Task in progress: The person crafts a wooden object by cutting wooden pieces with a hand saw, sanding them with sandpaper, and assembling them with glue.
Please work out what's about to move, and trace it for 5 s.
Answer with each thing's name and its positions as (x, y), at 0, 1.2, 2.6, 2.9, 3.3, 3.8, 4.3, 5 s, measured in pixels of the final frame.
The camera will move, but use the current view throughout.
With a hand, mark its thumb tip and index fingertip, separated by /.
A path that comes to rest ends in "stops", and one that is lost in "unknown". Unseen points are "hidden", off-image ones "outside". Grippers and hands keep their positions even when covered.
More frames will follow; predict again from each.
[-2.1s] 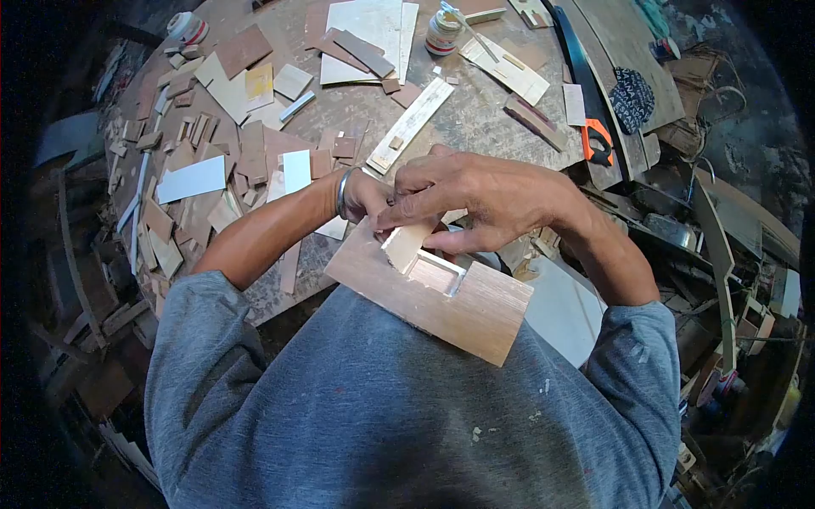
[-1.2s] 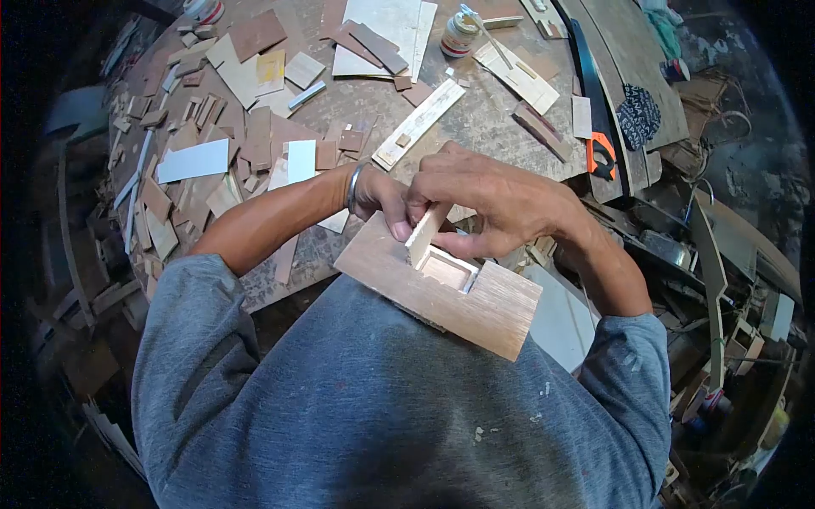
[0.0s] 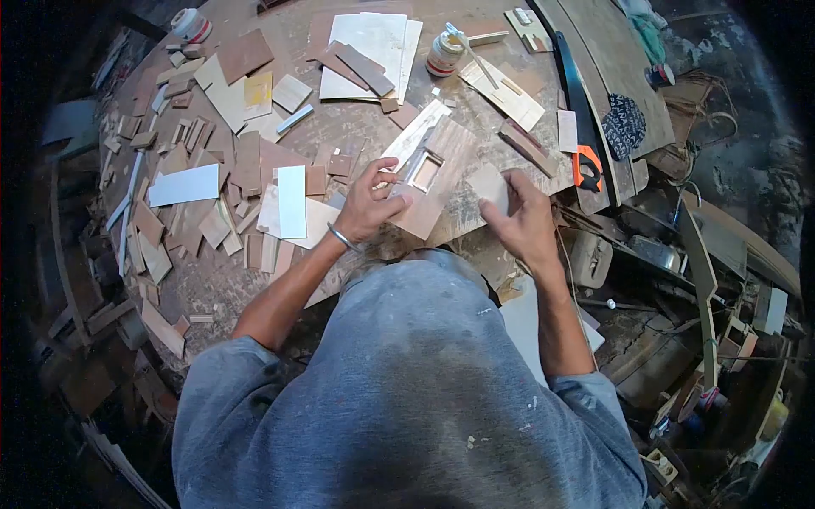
miniature wooden cabinet: (429, 176) (427, 150) (418, 159) (420, 158) (434, 158) (444, 165) (452, 170) (457, 173)
small pale plywood piece: (489, 187) (443, 187) (437, 197) (437, 198) (446, 197) (446, 206) (467, 202) (514, 262)
left hand: (409, 200)/(397, 164) (424, 200)/(389, 147) (421, 208)/(375, 155) (423, 208)/(377, 155) (430, 209)/(391, 150) (432, 213)/(402, 157) (437, 213)/(406, 157) (451, 191)/(436, 152)
right hand: (485, 203)/(498, 188) (441, 199)/(456, 191) (461, 216)/(458, 208) (461, 214)/(459, 208) (449, 209)/(456, 202) (447, 212)/(457, 211) (465, 207)/(472, 209) (526, 248)/(511, 244)

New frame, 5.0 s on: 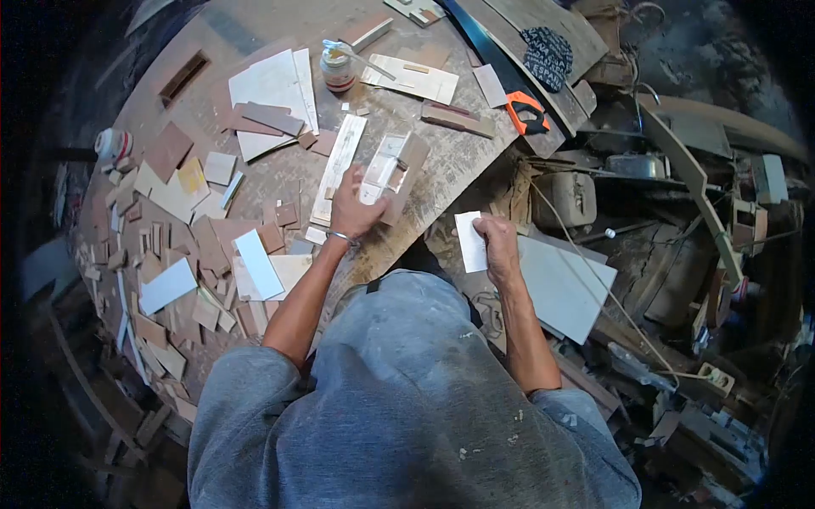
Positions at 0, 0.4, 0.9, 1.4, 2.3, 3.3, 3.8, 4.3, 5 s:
miniature wooden cabinet: (393, 176) (403, 144) (396, 161) stops
small pale plywood piece: (471, 242) (496, 228) (519, 229) (526, 232) (498, 180) (486, 165) (486, 168) (482, 172) (481, 173)
hand saw with orange handle: (523, 109) (523, 109) (523, 109) (523, 109) (523, 109) (525, 109) (527, 115) (473, 260) (431, 269)
left hand: (387, 198)/(360, 167) (390, 173)/(396, 141) (402, 196)/(411, 173) (411, 203)/(410, 173) (506, 181)/(494, 171) (484, 170)/(483, 156) (485, 172)/(483, 159) (478, 175)/(480, 162) (477, 175)/(477, 163)
right hand: (476, 224)/(462, 226) (502, 210)/(487, 210) (523, 214)/(510, 215) (528, 217)/(514, 220) (513, 187)/(498, 180) (512, 134)/(524, 124) (522, 121)/(529, 123) (475, 270)/(463, 279) (427, 277)/(417, 290)

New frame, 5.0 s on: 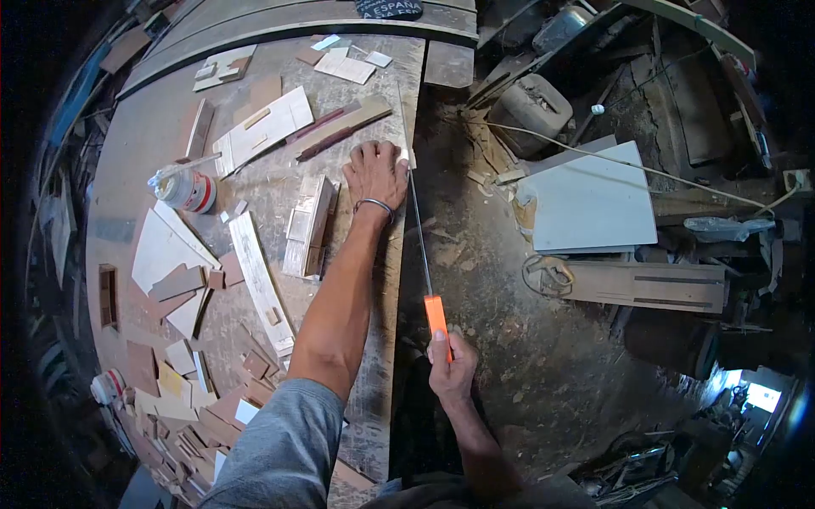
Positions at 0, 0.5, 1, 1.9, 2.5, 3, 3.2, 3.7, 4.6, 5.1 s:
small pale plywood piece: (407, 159) (409, 159) (409, 160) (408, 160) (408, 162) (401, 152) (400, 151) (401, 152) (400, 146) (396, 139)
hand saw with orange handle: (436, 318) (442, 316) (447, 321) (441, 320) (433, 273) (433, 277) (423, 255) (428, 263) (441, 291) (447, 309)
left hand: (404, 165)/(393, 152) (403, 160)/(394, 149) (404, 160)/(394, 149) (402, 160)/(394, 150) (403, 162)/(394, 150) (397, 152)/(388, 142) (397, 152)/(388, 142) (395, 152)/(389, 143) (394, 150)/(386, 138) (391, 144)/(383, 133)
right hand: (436, 333)/(438, 353) (441, 331)/(440, 356) (446, 337)/(447, 360) (443, 336)/(443, 362) (438, 293)/(435, 318) (436, 288)/(431, 315) (428, 272)/(427, 300) (432, 295)/(438, 319) (443, 308)/(443, 331) (451, 321)/(450, 343)

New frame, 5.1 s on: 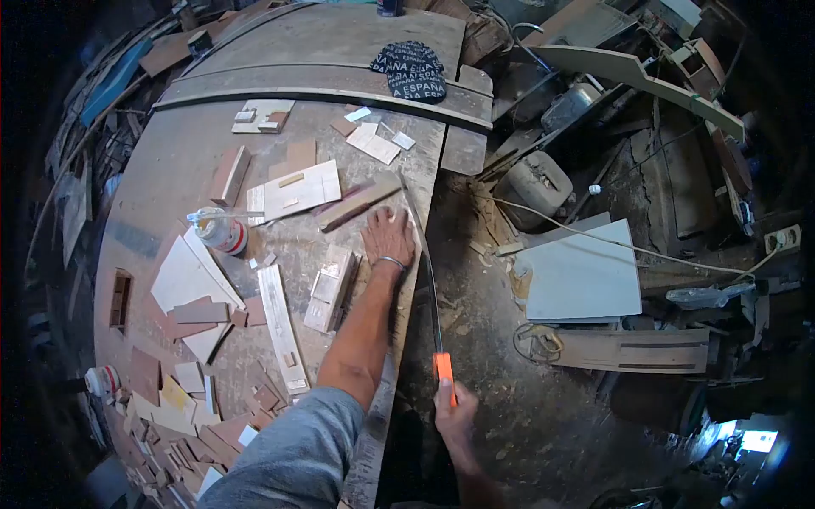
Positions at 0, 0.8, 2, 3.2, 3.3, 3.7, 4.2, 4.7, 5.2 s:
small pale plywood piece: (413, 223) (414, 218) (414, 218) (410, 209) stops
hand saw with orange handle: (443, 372) (458, 394) (441, 318) (455, 325) (441, 288) (454, 328) (456, 327) (445, 288) (492, 258)
left hand: (408, 226)/(402, 215) (410, 225)/(403, 214) (412, 224)/(406, 216) (406, 216)/(401, 203) (406, 215)/(401, 204) (407, 213)/(402, 202) (407, 212)/(402, 202) (407, 216)/(401, 204) (407, 209)/(393, 196)
right hand: (444, 381)/(442, 399) (460, 404)/(455, 424) (444, 328)/(440, 350) (459, 332)/(459, 353) (444, 297)/(446, 320) (457, 333)/(459, 355) (458, 327)/(458, 350) (448, 293)/(448, 318) (502, 266)/(499, 294)

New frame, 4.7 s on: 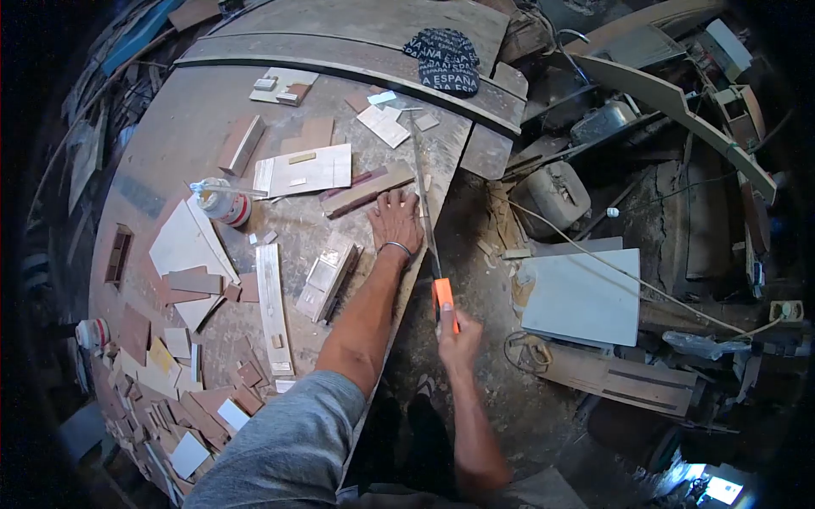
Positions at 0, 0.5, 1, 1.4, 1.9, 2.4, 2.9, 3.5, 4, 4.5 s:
small pale plywood piece: (420, 206) (420, 202) hidden hidden hidden (423, 233) (431, 217) stops
hand saw with orange handle: (443, 296) (497, 277) (548, 285) (556, 295) (532, 317) (542, 322) (499, 341) (491, 335) (494, 366) (495, 370)
tiny pale wood strip: (427, 183) (427, 183) (430, 172) (413, 200) (422, 201) hidden hidden hidden hidden hidden
left hand: (417, 213)/(413, 200) (418, 207)/(405, 191) (423, 190)/(428, 182) (421, 212)/(416, 198) (422, 210)/(420, 201) (415, 211)/(404, 214) (412, 220)/(407, 229) (412, 221)/(406, 219) (407, 221)/(406, 219) (404, 216)/(401, 216)
right hand: (446, 303)/(442, 327) (506, 288)/(497, 315) (556, 292)/(551, 317) (564, 303)/(560, 328) (538, 326)/(539, 349) (548, 333)/(544, 356) (506, 351)/(502, 370) (496, 346)/(500, 362) (501, 375)/(498, 393) (502, 381)/(502, 399)

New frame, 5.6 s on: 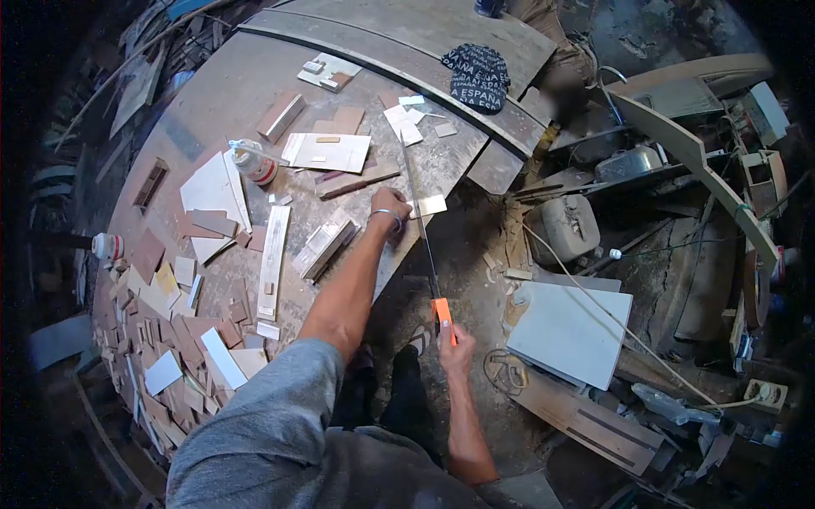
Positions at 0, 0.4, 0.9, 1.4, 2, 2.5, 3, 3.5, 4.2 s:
small pale plywood piece: (428, 206) (427, 205) (429, 206) (427, 205) (427, 193) (430, 191) (432, 193) (431, 185) (439, 185)
hand saw with orange handle: (442, 314) (440, 315) (441, 333) (437, 318) (444, 318) (446, 319) (450, 324) (458, 328) (498, 364)
left hand: (406, 206)/(400, 200) (394, 207)/(395, 192) (412, 217)/(411, 211) (410, 219)/(412, 208) (405, 214)/(409, 204) (411, 204)/(412, 192) (414, 206)/(417, 195) (413, 199)/(415, 189) (422, 185)/(428, 174)
right hand: (444, 321)/(443, 337) (442, 322)/(441, 341) (441, 337)/(441, 355) (438, 325)/(439, 347) (445, 327)/(446, 349) (448, 325)/(447, 347) (451, 333)/(450, 355) (463, 340)/(461, 360) (506, 373)/(497, 394)

